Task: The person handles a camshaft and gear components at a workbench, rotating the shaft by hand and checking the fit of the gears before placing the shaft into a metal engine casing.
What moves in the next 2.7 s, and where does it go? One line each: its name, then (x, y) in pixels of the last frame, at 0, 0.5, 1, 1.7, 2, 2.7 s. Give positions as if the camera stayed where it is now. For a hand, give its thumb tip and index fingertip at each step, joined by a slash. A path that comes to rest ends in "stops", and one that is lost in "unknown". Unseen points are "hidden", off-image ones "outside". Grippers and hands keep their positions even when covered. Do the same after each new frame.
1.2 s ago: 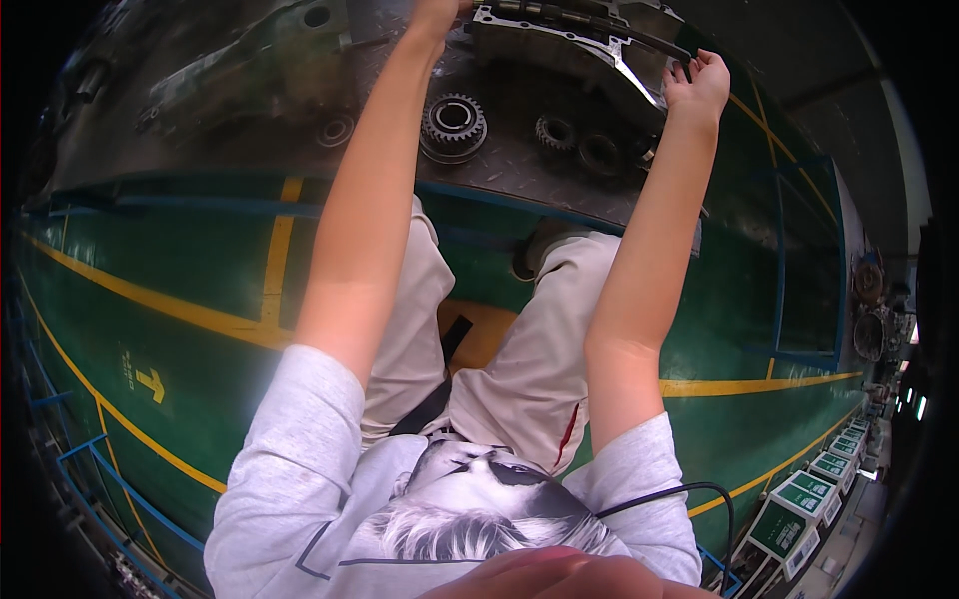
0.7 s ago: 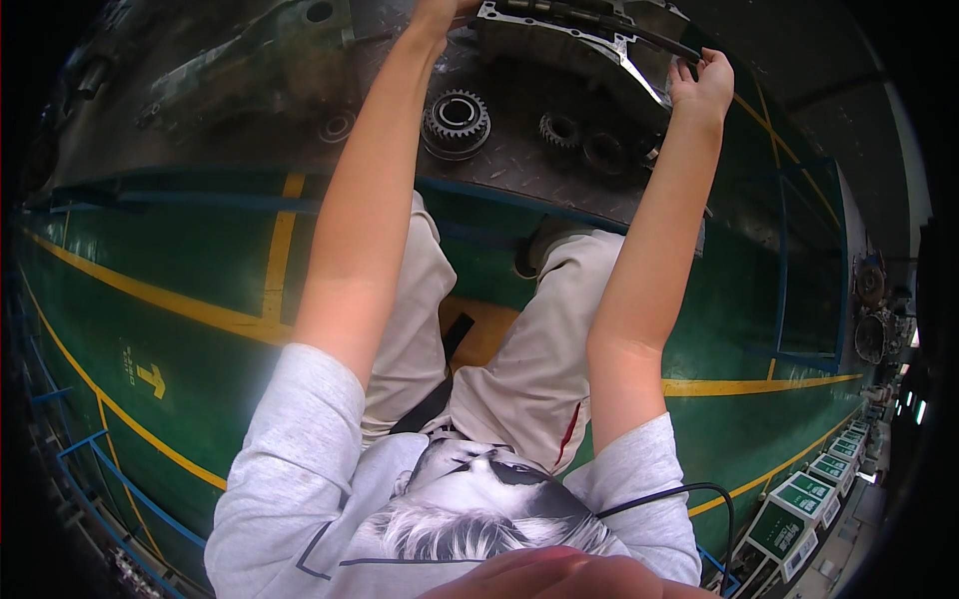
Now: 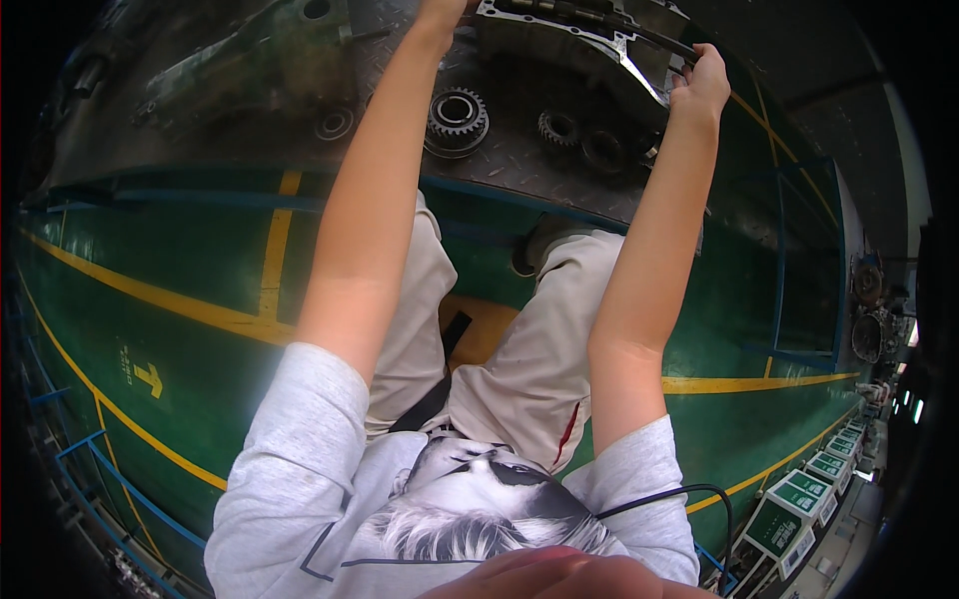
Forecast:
dark metal shaft with gears: (592, 18) (591, 17) (583, 13) (573, 10) stops
right hand: (697, 45)/(695, 47) (691, 41)/(690, 46) (687, 32)/(684, 39) (674, 24)/(671, 28) (672, 25)/(664, 26) (660, 22)/(657, 30)

